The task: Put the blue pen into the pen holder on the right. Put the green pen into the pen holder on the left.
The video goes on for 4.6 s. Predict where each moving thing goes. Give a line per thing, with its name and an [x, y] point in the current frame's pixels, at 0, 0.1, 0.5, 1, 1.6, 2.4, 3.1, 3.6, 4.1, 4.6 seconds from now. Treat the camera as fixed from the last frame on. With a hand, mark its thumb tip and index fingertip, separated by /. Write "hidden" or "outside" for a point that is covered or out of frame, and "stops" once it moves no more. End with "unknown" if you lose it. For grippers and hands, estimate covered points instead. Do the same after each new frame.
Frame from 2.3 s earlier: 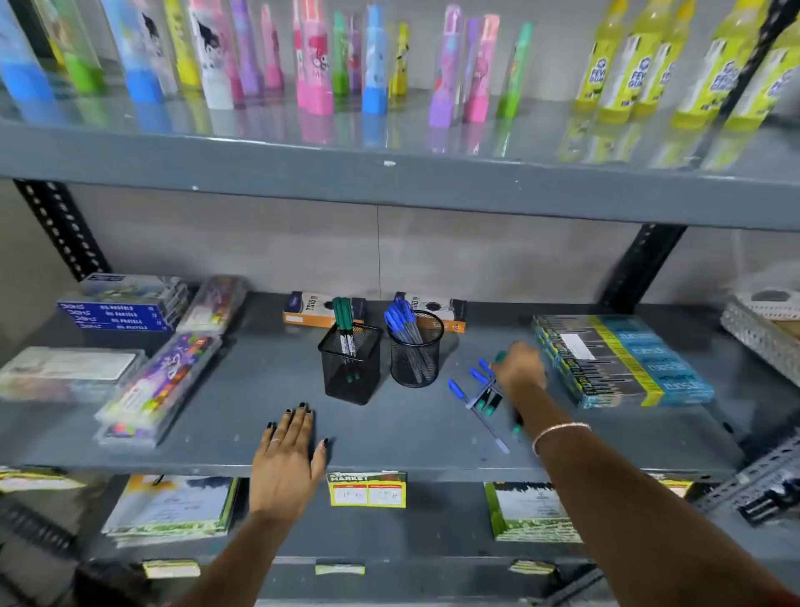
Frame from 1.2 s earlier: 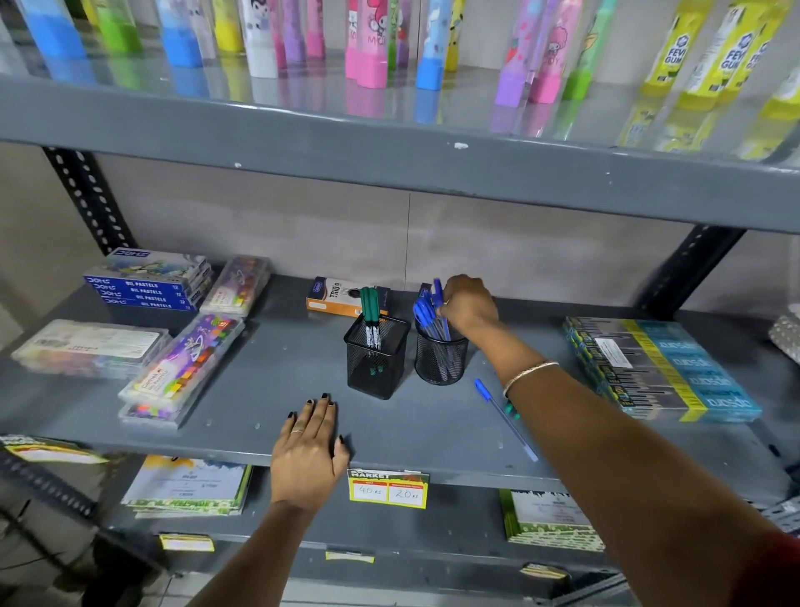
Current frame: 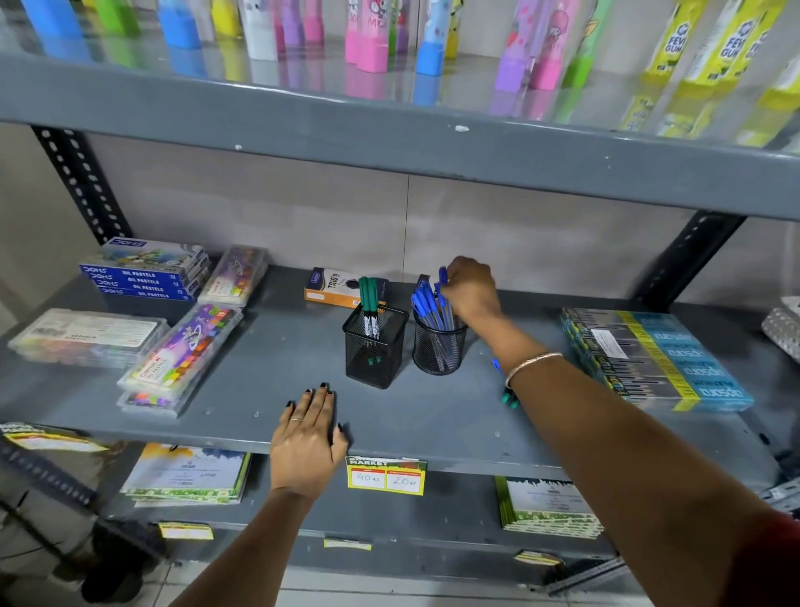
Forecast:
blue ballpoint pen: [543, 384] [543, 384] [543, 384] [506, 354] [433, 311] hidden hidden hidden hidden hidden
blue ballpoint pen: [538, 392] [538, 392] [538, 392] hidden hidden [518, 368] [440, 311] hidden hidden hidden
green-capped marker pen: [528, 387] [528, 387] [528, 387] [528, 387] [528, 387] [528, 387] [528, 387] [528, 387] [524, 380] [372, 273]
right hand: [450, 284]/[452, 283] [447, 300]/[449, 292] [520, 359]/[526, 357] [514, 338]/[516, 333] [436, 309]/[443, 310] [532, 367]/[533, 356] [446, 314]/[448, 306] [536, 340]/[536, 335] [540, 361]/[545, 358] [383, 280]/[389, 272]

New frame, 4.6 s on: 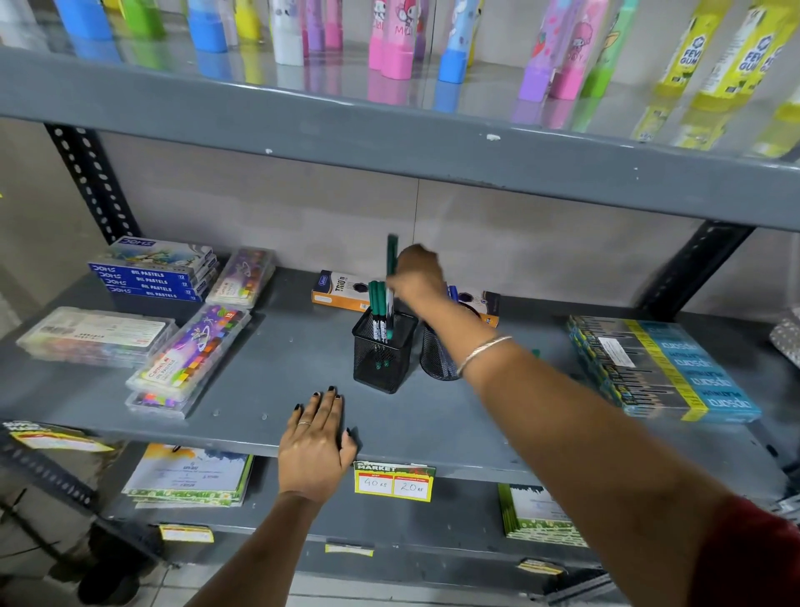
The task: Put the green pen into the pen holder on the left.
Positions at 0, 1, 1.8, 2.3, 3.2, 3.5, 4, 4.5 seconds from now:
green-capped marker pen: [523, 385] [521, 383] [393, 290] hidden hidden hidden hidden hidden
green-capped marker pen: [567, 414] [567, 414] [567, 414] [567, 414] [529, 336] [419, 271] [378, 314] hidden
right hand: [393, 284]/[399, 276] [537, 359]/[535, 354] [401, 293]/[400, 286] [417, 295]/[417, 292] [528, 327]/[532, 319] [416, 278]/[418, 268] [404, 309]/[397, 302] [401, 299]/[404, 292]

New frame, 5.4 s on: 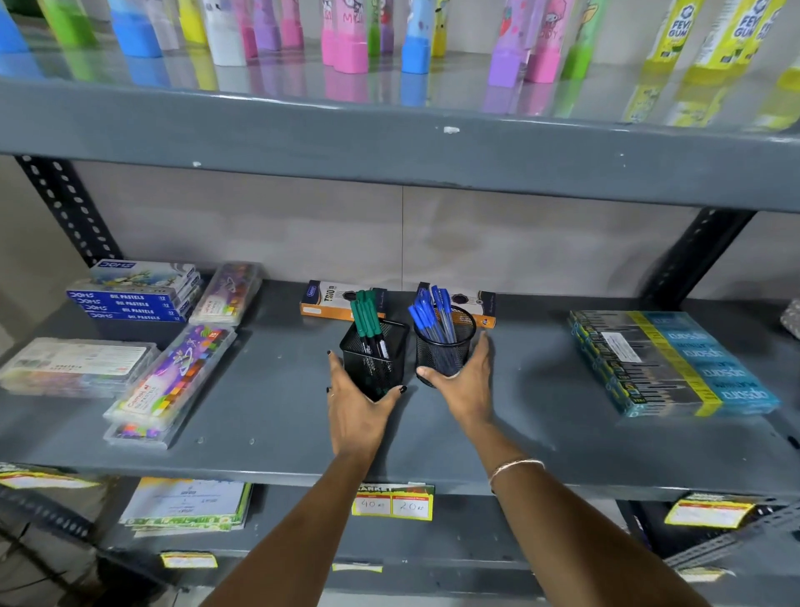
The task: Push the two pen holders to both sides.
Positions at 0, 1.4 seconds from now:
square black mesh pen holder: [374, 360] [362, 405]
round black mesh pen holder: [444, 347] [489, 423]
left hand: [402, 387]/[334, 352] [392, 434]/[345, 430]
right hand: [418, 369]/[481, 332] [450, 431]/[498, 412]

